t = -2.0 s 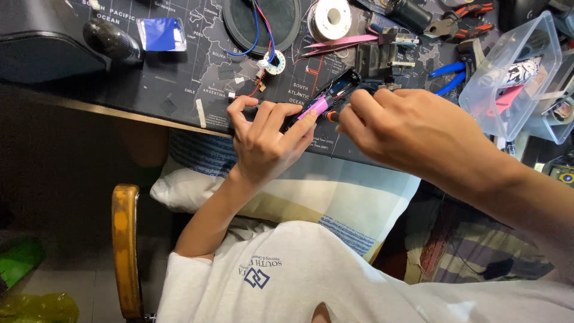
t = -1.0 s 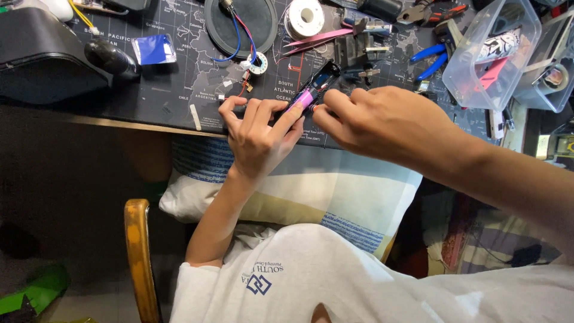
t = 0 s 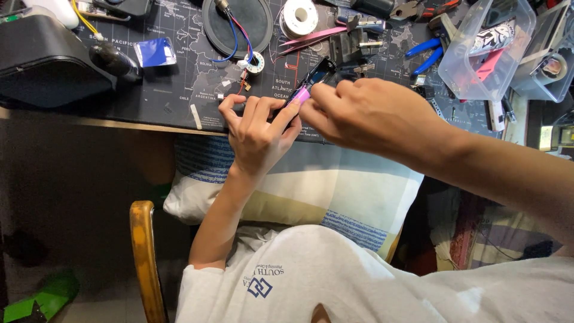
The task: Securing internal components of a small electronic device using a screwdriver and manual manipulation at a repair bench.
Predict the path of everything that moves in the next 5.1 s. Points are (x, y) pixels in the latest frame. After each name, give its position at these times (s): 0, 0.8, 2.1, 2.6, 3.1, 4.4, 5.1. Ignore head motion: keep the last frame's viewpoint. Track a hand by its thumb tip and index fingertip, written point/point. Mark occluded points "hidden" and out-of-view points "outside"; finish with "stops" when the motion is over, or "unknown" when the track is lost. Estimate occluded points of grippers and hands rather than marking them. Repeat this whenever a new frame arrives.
left hand: (289, 103)/(297, 107) (291, 103)/(298, 106) (297, 105)/(298, 107) stops
right hand: (332, 100)/(329, 111) (343, 97)/(345, 112) (339, 107)/(358, 114) (350, 102)/(351, 116) (336, 104)/(347, 120) (344, 99)/(349, 118) (336, 101)/(342, 117)

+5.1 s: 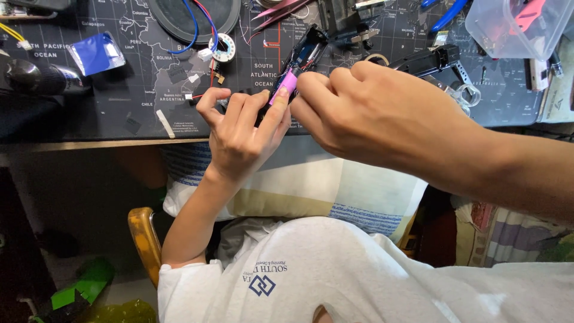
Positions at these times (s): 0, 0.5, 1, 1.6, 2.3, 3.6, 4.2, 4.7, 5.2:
black electronic device with pink battery: (291, 75) (292, 77) (297, 79) (314, 71) (328, 89) (310, 86) (305, 94) (316, 102) (298, 89)
black and orange screwdriver: hidden hidden (328, 96) (518, 101) (494, 106) (471, 118) (471, 122) (476, 126) outside
left hand: (280, 96)/(285, 98) (281, 95)/(284, 98) (280, 101)/(284, 78) (297, 92)/(303, 61) (321, 102)/(343, 64) (284, 82)/(332, 70) (277, 91)/(327, 78) (292, 106)/(333, 84) (297, 112)/(299, 64)
right hand: (325, 93)/(334, 112) (336, 88)/(344, 114) (363, 97)/(382, 122) (528, 120)/(526, 92) (495, 121)/(489, 98) (469, 127)/(466, 109) (467, 134)/(467, 115) (475, 138)/(473, 118) outside

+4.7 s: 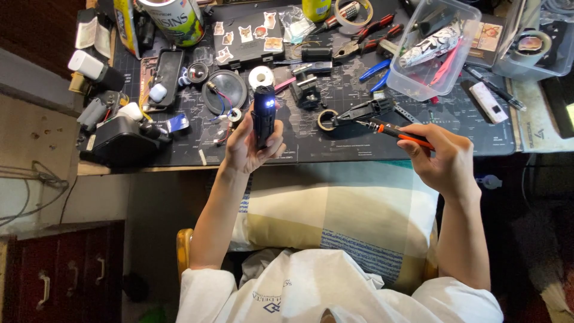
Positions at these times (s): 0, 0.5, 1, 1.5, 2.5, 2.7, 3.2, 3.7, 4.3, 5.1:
black electronic device with pink battery: (264, 117) (277, 124) (277, 132) (323, 73) stops
black and orange screwdriver: (404, 135) (549, 102) (530, 34) (476, 57) (496, 56) (504, 44) (516, 92) (542, 50) (491, 51) (500, 45)
left hand: (247, 116)/(275, 109) (277, 138)/(275, 110) (276, 148)/(271, 116) (339, 89)/(340, 77) (425, 85)/(405, 90) (422, 90)/(402, 94) (421, 90)/(404, 93) (408, 91)/(406, 95) (409, 67)/(403, 71) (432, 70)/(418, 71)
right hand: (401, 143)/(403, 131) (533, 98)/(559, 97) (524, 41)/outside (473, 69)/(496, 45) (489, 59)/(494, 56) (497, 53)/(520, 40) (531, 106)/(528, 81) (543, 63)/outside (472, 60)/(489, 50) (494, 53)/(517, 50)

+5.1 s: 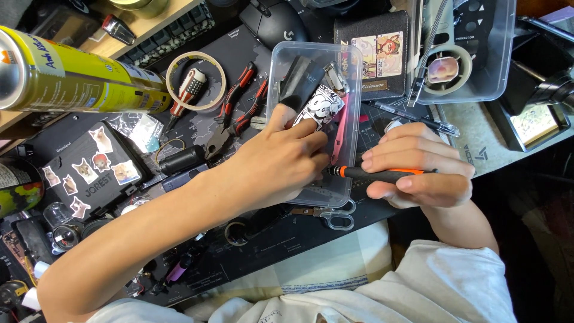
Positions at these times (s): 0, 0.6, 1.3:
black and orange screwdriver: (378, 174) (385, 171) (414, 187)
left hand: (321, 161)/(305, 165) (325, 168)/(310, 164) (197, 295)/(200, 299)
right hand: (373, 192)/(401, 184) (389, 194)/(424, 179) (408, 191)/(538, 146)

